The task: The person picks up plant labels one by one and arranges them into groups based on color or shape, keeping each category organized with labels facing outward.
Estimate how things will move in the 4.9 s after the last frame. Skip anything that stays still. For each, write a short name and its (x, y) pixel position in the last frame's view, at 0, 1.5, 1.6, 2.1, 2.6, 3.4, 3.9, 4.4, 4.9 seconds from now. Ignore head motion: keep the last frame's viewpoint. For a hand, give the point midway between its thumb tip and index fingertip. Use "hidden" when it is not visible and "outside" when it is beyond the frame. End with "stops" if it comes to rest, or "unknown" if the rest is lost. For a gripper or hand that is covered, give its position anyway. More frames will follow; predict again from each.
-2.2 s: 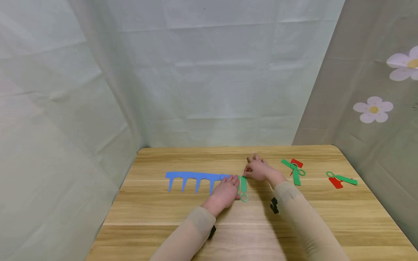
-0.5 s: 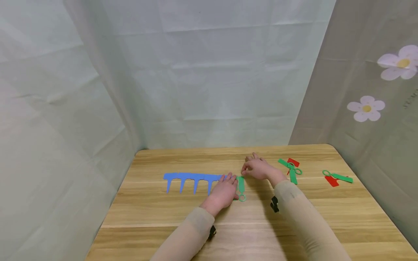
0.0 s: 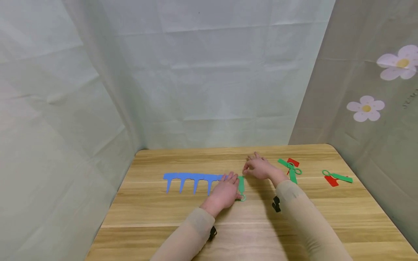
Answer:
right hand: (237, 173) (275, 168) (279, 168) (289, 174) (288, 182) (286, 181) (287, 178) stops

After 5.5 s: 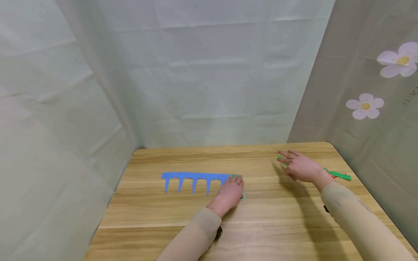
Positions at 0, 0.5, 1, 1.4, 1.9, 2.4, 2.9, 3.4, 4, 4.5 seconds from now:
green plant label with ring: hidden hidden hidden (273, 165) (266, 167) (259, 173) (255, 182) (251, 183) stops
right hand: (288, 178) (282, 167) (275, 166) (267, 165) (261, 164) (257, 165) (252, 171) (247, 171) (245, 174) (244, 175)

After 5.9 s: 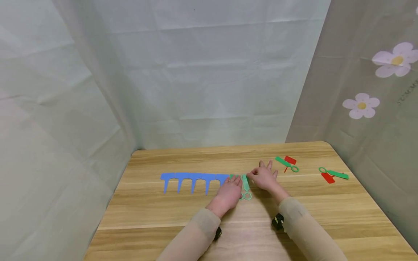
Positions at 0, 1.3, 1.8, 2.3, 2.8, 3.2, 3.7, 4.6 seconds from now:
right hand: (242, 177) (244, 174) (246, 172) (256, 172) (259, 172) (260, 172) (268, 172) (275, 158)

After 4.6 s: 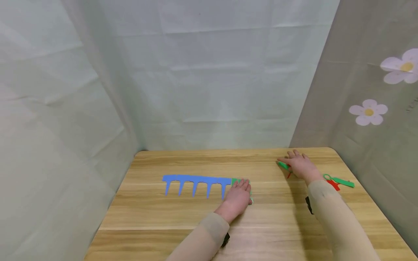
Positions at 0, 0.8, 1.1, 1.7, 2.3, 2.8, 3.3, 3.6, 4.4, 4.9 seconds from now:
green plant label with ring: (286, 167) (287, 167) (287, 167) (287, 167) (291, 167) (295, 176) (286, 181) (273, 187) (258, 191) (257, 190)
right hand: (278, 163) (279, 163) (279, 163) (280, 165) (282, 167) (283, 166) (279, 172) (270, 177) (251, 179) (250, 179)

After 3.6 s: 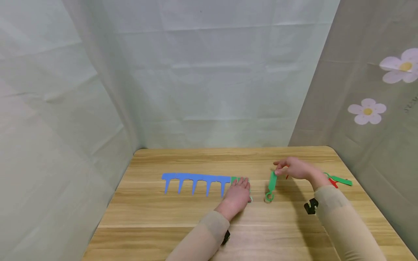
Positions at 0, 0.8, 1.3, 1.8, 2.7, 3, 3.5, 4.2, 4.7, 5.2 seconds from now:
green plant label with ring: (272, 186) (257, 189) stops
right hand: (269, 175) (250, 177) (248, 177) (248, 178) (249, 178) (248, 177) (248, 177) (250, 173) (266, 167) (308, 166)

